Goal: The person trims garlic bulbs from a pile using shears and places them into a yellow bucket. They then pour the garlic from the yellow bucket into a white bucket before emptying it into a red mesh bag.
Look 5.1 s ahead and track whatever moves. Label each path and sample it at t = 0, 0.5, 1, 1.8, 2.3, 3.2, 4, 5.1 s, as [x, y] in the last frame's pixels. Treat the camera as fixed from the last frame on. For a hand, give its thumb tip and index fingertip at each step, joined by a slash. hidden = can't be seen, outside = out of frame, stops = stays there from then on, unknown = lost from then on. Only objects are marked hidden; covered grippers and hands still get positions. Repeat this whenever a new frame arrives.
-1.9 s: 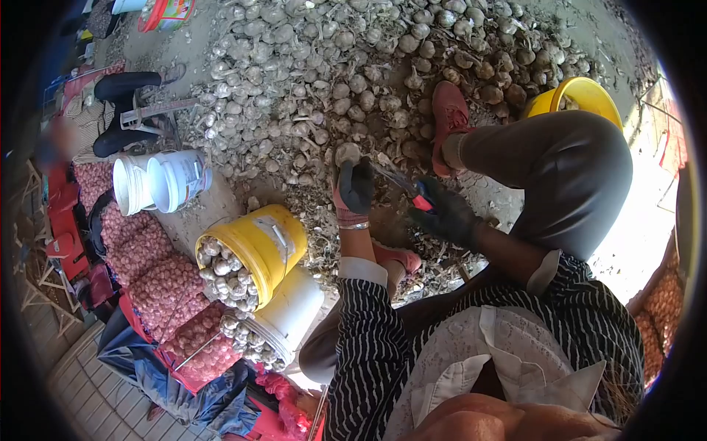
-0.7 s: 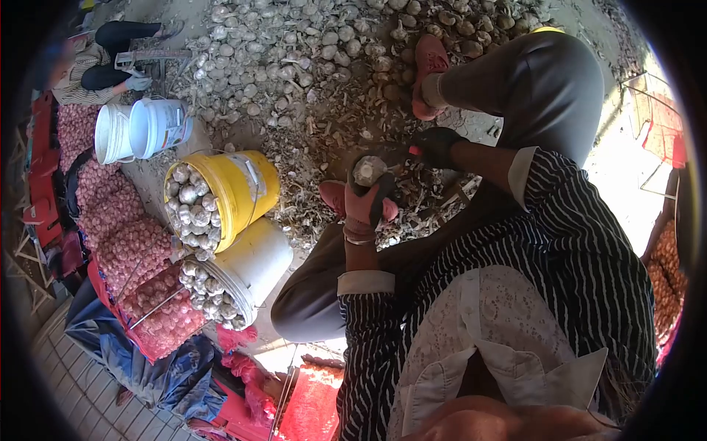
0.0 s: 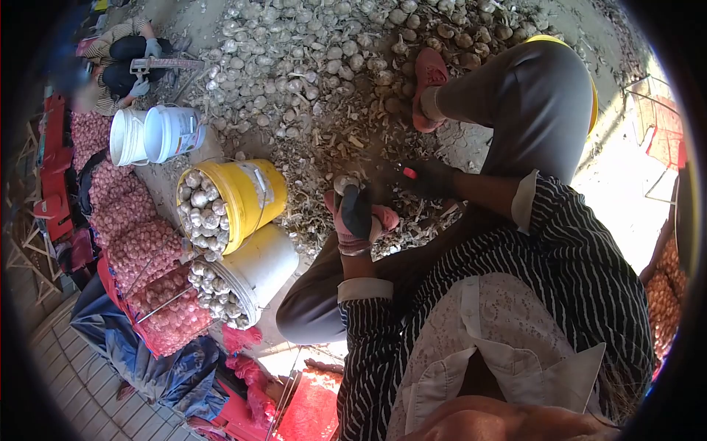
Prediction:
red-handled shears: [401, 169] [402, 150] [398, 122] [373, 118] [348, 125] [296, 84] [316, 82] [352, 81]
garlic bulb: [347, 184] [186, 217] hidden hidden hidden hidden hidden hidden
garlic bulb: hidden hidden hidden [339, 100] [261, 157] [280, 102] [295, 89] [182, 205]
left hand: [365, 195]/[362, 186] [197, 215]/[173, 220] [315, 86]/[304, 71] [340, 111]/[325, 93] [247, 152]/[263, 151] [268, 100]/[282, 91] [286, 90]/[291, 87] [187, 204]/[175, 207]
right hand: [400, 187]/[402, 174] [389, 157]/[396, 167] [389, 140]/[395, 153] [391, 138]/[395, 106] [370, 160]/[369, 140] [319, 83]/[303, 61] [324, 83]/[328, 76] [341, 89]/[349, 95]

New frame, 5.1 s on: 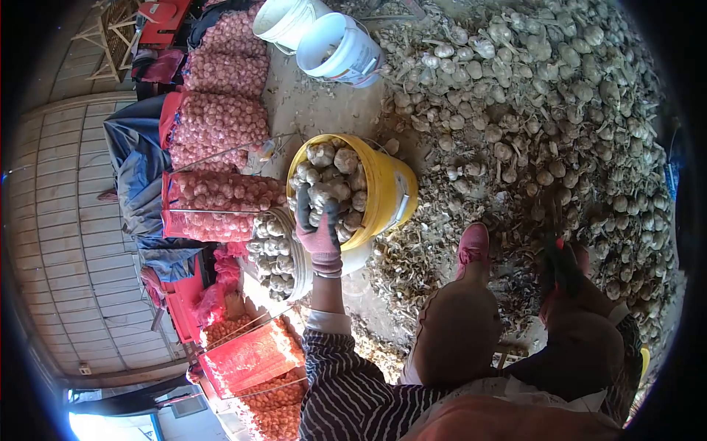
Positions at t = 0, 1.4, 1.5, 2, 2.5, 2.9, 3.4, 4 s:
red-handled shears: [556, 243] [579, 243] [585, 241] hidden [625, 361] [614, 388] hidden hidden
garlic bulb: hidden hidden hidden [383, 339] [262, 264] hidden hidden hidden
left hand: [328, 203]/[309, 188] [395, 336]/[394, 332] [404, 344]/[400, 340] [384, 335]/[376, 328] [262, 266]/[242, 257] [305, 336]/[294, 324] [322, 366]/[312, 347] [371, 351]/[365, 328]
right hand: [544, 237]/[542, 247] [532, 253]/[529, 257] [530, 257]/[527, 259] [632, 366]/[641, 357] [609, 375]/[614, 378] [595, 402]/[609, 399] [592, 390]/[602, 389] [539, 375]/[533, 346]

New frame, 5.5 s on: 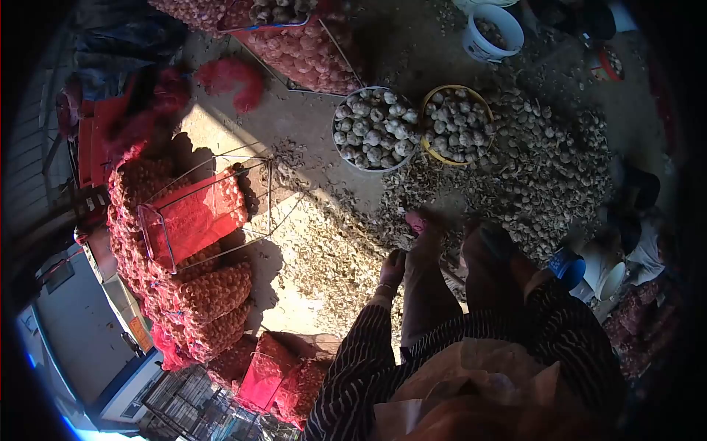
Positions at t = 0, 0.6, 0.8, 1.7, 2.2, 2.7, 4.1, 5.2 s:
large white bucket: [376, 131] [376, 131] [378, 136] [377, 131] [364, 147] [318, 195] [295, 191] [188, 255]
yellow bucket with torn label: [457, 126] [457, 126] [457, 126] [450, 130] [433, 156] [396, 186] [367, 188] [367, 188]
left hand: [402, 251]/[397, 248] [356, 187]/[353, 181] [356, 162]/[359, 161] [360, 154]/[367, 160] [338, 168]/[343, 176] [295, 216]/[298, 212] [273, 228]/[279, 227] [115, 298]/[130, 296]
right hand: [481, 234]/[480, 228] [442, 153]/[438, 156] [445, 144]/[440, 145] [450, 154]/[447, 151] [420, 174]/[416, 171] [375, 206]/[369, 201] [356, 232]/[358, 225] [265, 232]/[263, 225]

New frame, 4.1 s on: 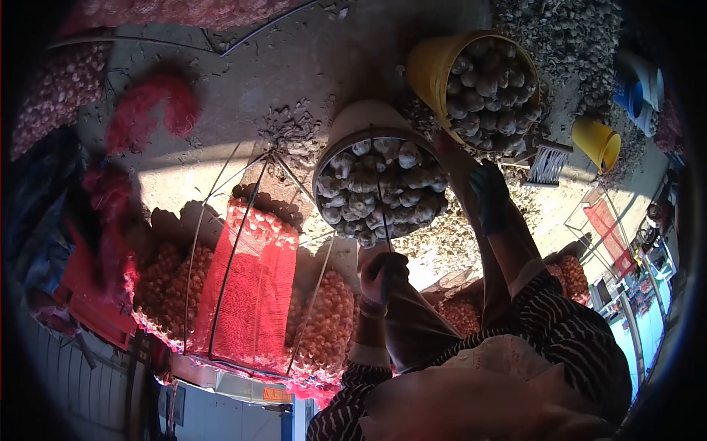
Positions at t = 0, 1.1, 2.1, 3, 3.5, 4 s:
large white bucket: [376, 176] [304, 418] [274, 394] [281, 380] [277, 391] [273, 389]
left hand: [386, 256]/[392, 247] outside outside [289, 402]/[271, 406] [283, 409]/[273, 398] [275, 397]/[266, 386]
right hand: [489, 173]/[482, 160] [397, 284]/[379, 273] [375, 319]/[357, 302] [343, 418]/[331, 396] outside/[326, 429] outside

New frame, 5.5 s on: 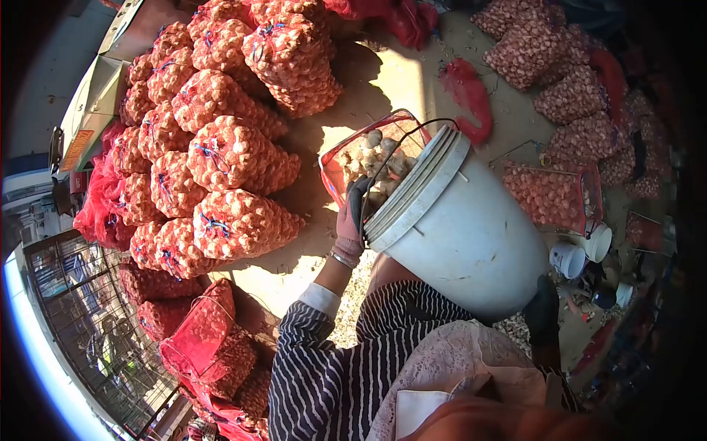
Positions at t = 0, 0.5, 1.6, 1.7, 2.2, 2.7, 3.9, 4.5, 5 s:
large white bucket: [458, 223] [465, 218] [459, 201] [462, 202] [473, 194] [473, 206] [506, 235] [491, 208] [489, 209]
left hand: [364, 200]/[372, 193] [365, 212]/[376, 216] [347, 194]/[359, 207] [346, 197]/[358, 209] [363, 207]/[367, 211] [364, 214]/[366, 207] [509, 247]/[504, 246] [483, 236]/[480, 230] [489, 291]/[497, 286]
right hand: [544, 277]/[534, 274] [551, 266]/[544, 270] [557, 252]/[555, 238] [563, 245]/[562, 230] [583, 243]/[579, 218] [572, 251]/[573, 253] [494, 270]/[492, 272] [461, 320]/[456, 315] [481, 309]/[477, 307]

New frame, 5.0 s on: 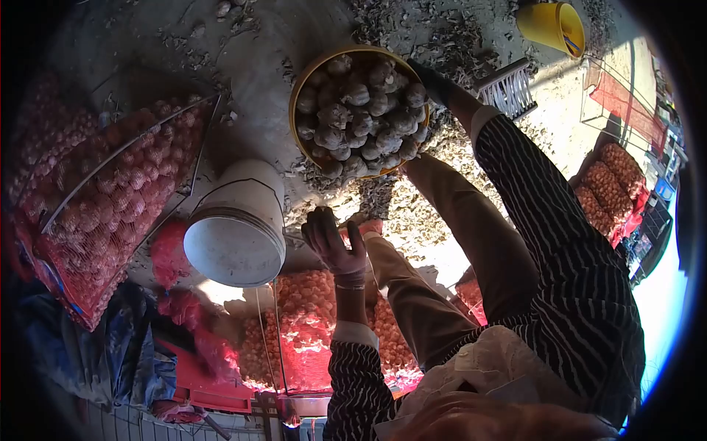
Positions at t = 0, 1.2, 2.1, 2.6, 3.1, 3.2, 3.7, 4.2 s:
yellow bucket with torn label: [360, 112] [376, 324] outside outside outside outside outside outside
left hand: [352, 223]/[328, 209] [401, 407]/[393, 404] outside outside [341, 433]/[336, 426] [343, 425]/[337, 415] [343, 424]/[338, 418] [344, 429]/[338, 423]
right hand: [403, 69]/[401, 70] [422, 149]/[408, 145] [317, 358]/[317, 347] [330, 388]/[324, 367] [323, 408]/[326, 394] [323, 416]/[326, 403] [321, 429]/[323, 415] outside

